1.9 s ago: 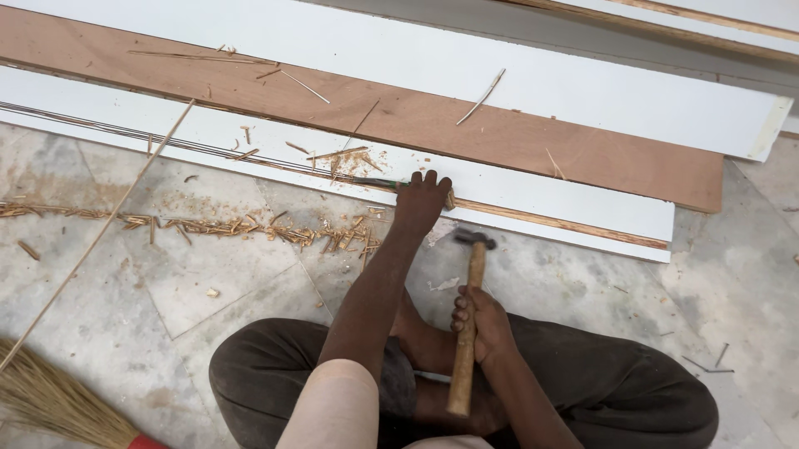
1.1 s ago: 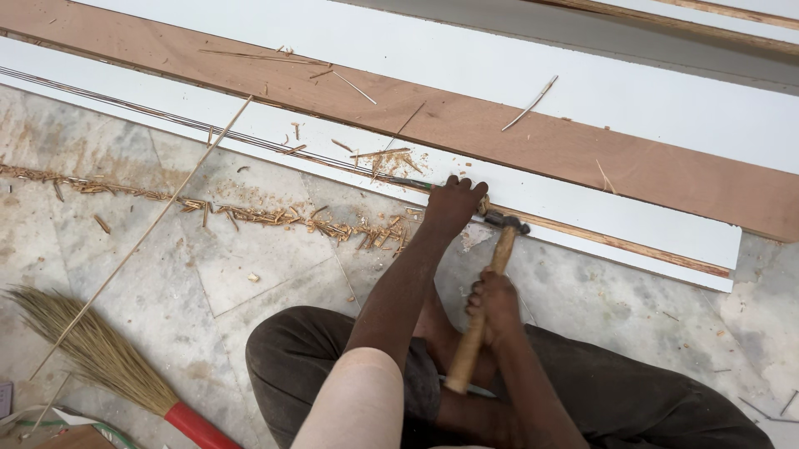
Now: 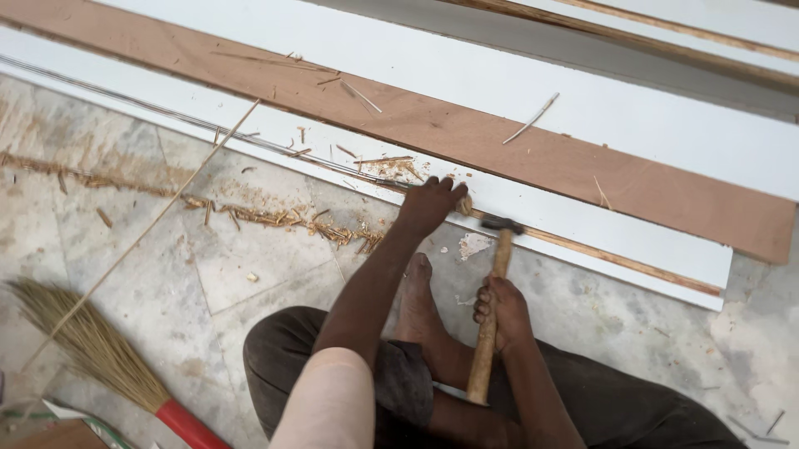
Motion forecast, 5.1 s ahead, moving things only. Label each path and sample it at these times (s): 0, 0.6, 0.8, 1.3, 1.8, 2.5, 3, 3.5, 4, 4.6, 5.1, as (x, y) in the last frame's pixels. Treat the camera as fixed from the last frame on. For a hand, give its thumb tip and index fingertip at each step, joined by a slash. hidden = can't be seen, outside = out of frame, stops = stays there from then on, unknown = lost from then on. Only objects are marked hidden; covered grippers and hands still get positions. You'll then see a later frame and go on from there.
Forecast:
ball-peen hammer with wooden handle: (492, 299) (502, 300) (506, 304) (520, 294) (490, 306) (501, 293) (495, 305) (487, 308) (479, 309) (475, 295) (495, 284)
chisel with wooden handle: (427, 195) (456, 214) (455, 213) (452, 207) (443, 203) (441, 198) (438, 201) (435, 200) (428, 198) (424, 196) (421, 196)
left hand: (451, 201)/(462, 189) (479, 229)/(488, 220) (482, 221)/(489, 213) (476, 216)/(484, 206) (468, 212)/(476, 203) (464, 206)/(473, 199) (461, 208)/(469, 205) (456, 209)/(466, 203) (448, 203)/(458, 198) (446, 203)/(456, 199) (440, 204)/(453, 199)
right hand: (493, 275)/(488, 284) (508, 277)/(498, 287) (514, 277)/(501, 287) (524, 284)/(513, 290) (497, 278)/(487, 293) (497, 278)/(489, 291) (498, 278)/(487, 291) (490, 277)/(483, 291) (484, 285)/(478, 295) (484, 270)/(481, 279) (497, 263)/(487, 271)

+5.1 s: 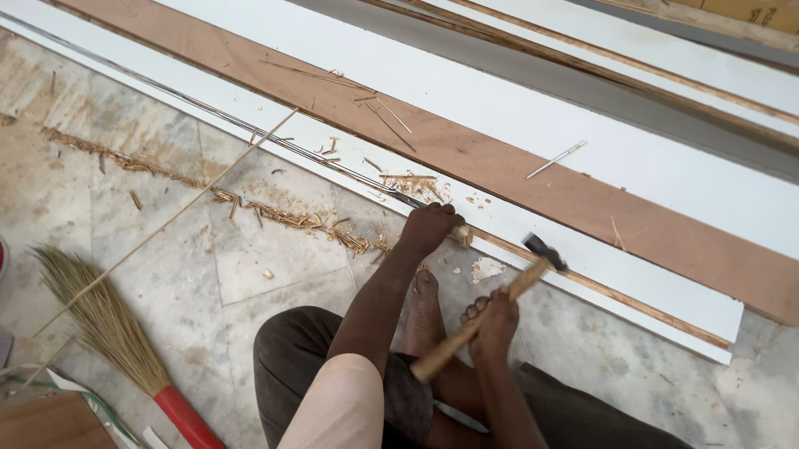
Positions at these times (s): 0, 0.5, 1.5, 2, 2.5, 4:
ball-peen hammer with wooden handle: (492, 309) (512, 335) (452, 372) (452, 372) (452, 372) (559, 372)
chisel with wooden handle: (431, 216) (346, 152) (370, 227) (436, 250) (543, 310) (553, 268)
long white laminated board with groove: (385, 185) (385, 185) (378, 192) (393, 208) (472, 243) (472, 243)
left hand: (448, 225)/(461, 223) (356, 141)/(358, 138) (389, 235)/(407, 220) (458, 276)/(463, 257) (575, 328)/(581, 321) (589, 306)/(601, 294)
right hand: (496, 289)/(486, 296) (513, 304)/(507, 317) (530, 296)/(533, 286) (608, 325)/(610, 323) (520, 370)/(529, 374) (538, 374)/(538, 370)

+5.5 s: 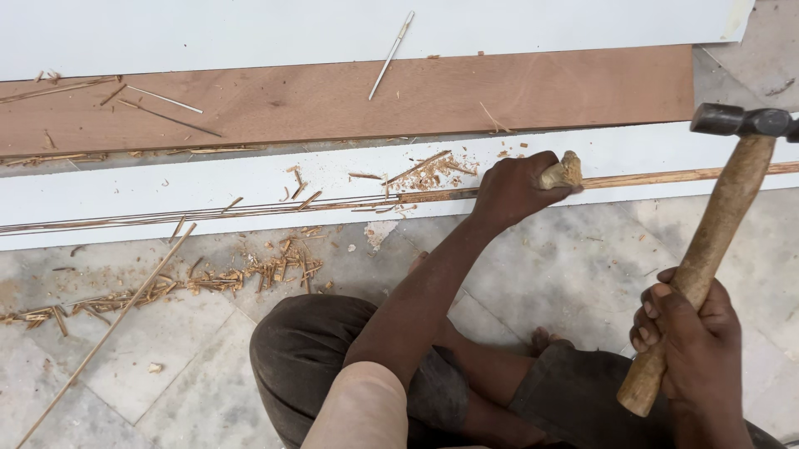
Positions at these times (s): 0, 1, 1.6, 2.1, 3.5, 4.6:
ball-peen hammer with wooden handle: (705, 249) (764, 273) (620, 271) (636, 263) (710, 240) (667, 247)
chisel with wooden handle: (522, 183) (519, 182) (504, 181) (502, 184) (493, 181) (483, 182)
left hand: (579, 193)/(554, 175) (555, 190)/(547, 172) (550, 189)/(541, 173) (544, 196)/(537, 177) (532, 196)/(524, 180) (521, 192)/(515, 176)
right hand: (657, 289)/(660, 281) (711, 287)/(713, 294) (608, 298)/(611, 293) (615, 290)/(612, 284) (650, 276)/(653, 270) (633, 279)/(630, 271)

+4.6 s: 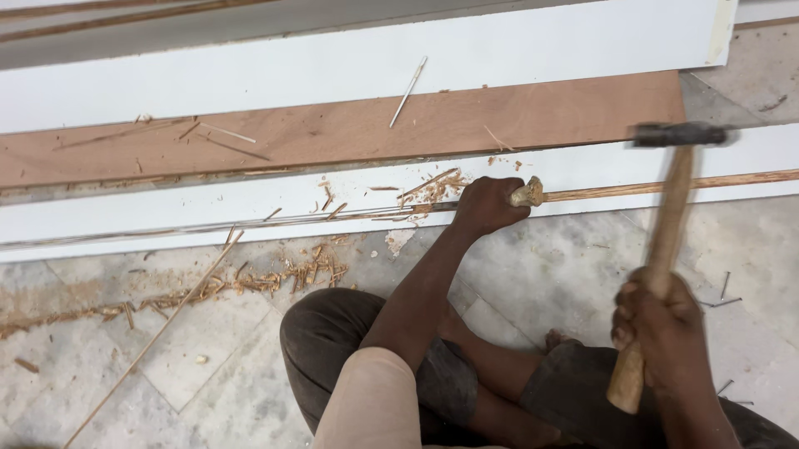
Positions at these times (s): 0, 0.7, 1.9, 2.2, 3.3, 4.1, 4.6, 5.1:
ball-peen hammer with wooden handle: (659, 256) (701, 255) (589, 289) (663, 261) (700, 254) (658, 257) (626, 269) (542, 298)
chisel with wooden handle: (489, 200) (482, 198) (480, 193) (481, 193) (470, 195) (468, 197) (466, 195) (453, 198)
left hand: (526, 208)/(521, 193) (522, 209)/(518, 193) (520, 204)/(516, 178) (519, 206)/(516, 185) (507, 203)/(503, 180) (503, 208)/(503, 190) (498, 208)/(496, 193) (489, 211)/(489, 195)
right hand: (631, 290)/(629, 282) (665, 291)/(664, 284) (568, 315)/(569, 309) (610, 300)/(611, 298) (650, 287)/(654, 285) (625, 288)/(624, 281) (588, 286)/(587, 293) (523, 315)/(522, 313)

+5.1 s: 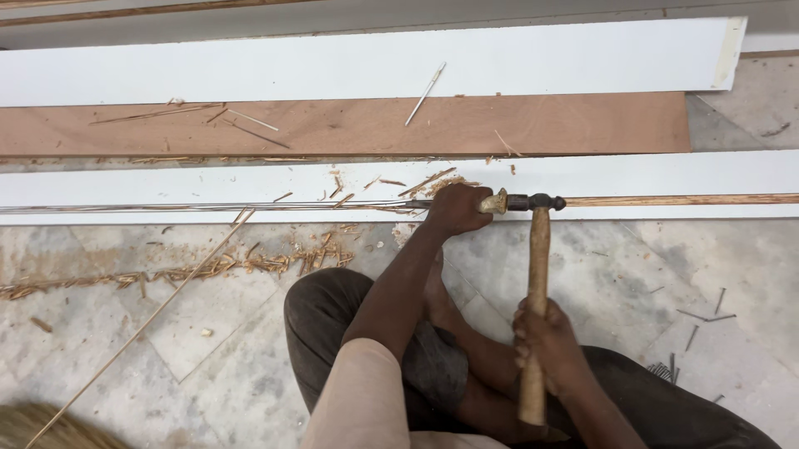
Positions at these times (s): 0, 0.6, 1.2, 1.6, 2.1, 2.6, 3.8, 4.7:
ball-peen hammer with wooden handle: (537, 297) (556, 296) (555, 283) (627, 250) (605, 261) (555, 289) (488, 344) (573, 286)
chisel with wooden handle: (458, 203) (386, 167) (483, 200) (477, 197) (480, 197) (481, 201) (448, 191) (467, 206)
left hand: (491, 217)/(492, 203) (422, 167)/(407, 151) (517, 210)/(511, 183) (513, 209)/(509, 180) (513, 208)/(504, 186) (513, 208)/(502, 188) (474, 201)/(467, 180) (502, 218)/(491, 197)
right hand: (519, 311)/(518, 310) (536, 306)/(540, 308) (540, 289)/(542, 293) (595, 273)/(597, 270) (561, 299)/(570, 294) (530, 313)/(536, 312) (465, 366)/(469, 357) (542, 312)/(545, 307)

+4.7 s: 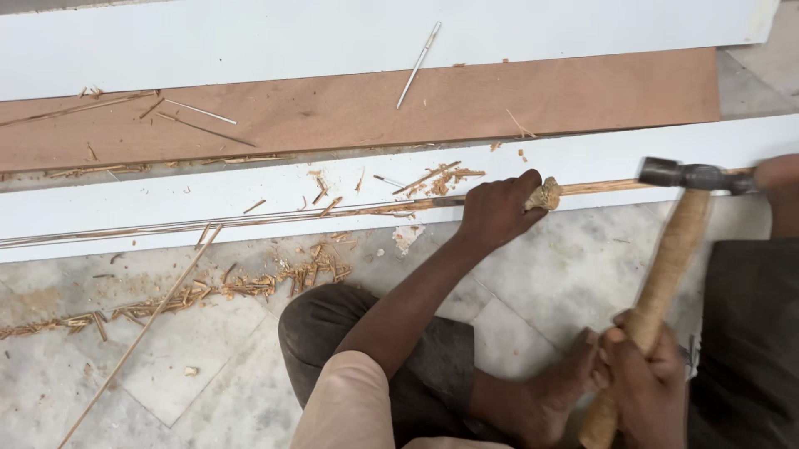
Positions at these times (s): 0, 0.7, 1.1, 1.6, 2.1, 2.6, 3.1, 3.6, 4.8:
ball-peen hammer with wooden handle: (653, 299) (641, 292) (627, 304) (707, 275) (593, 303) (718, 310) (584, 295) (605, 304) (673, 281)
chisel with wooden handle: (503, 198) (504, 197) (503, 197) (497, 195) (488, 194) (489, 194) (485, 191) (476, 199) (474, 192)
left hand: (547, 211)/(534, 187) (543, 212)/(533, 183) (543, 208)/(533, 177) (538, 205)/(527, 180) (525, 204)/(516, 183) (529, 212)/(525, 180) (526, 203)/(519, 175) (515, 206)/(507, 184) (509, 201)/(499, 179)
right hand: (615, 331)/(615, 322) (612, 336)/(610, 324) (602, 348)/(600, 337) (644, 317)/(640, 324) (568, 332)/(569, 330) (673, 330)/(677, 328) (575, 331)/(579, 319) (582, 332)/(580, 322) (597, 321)/(597, 318)

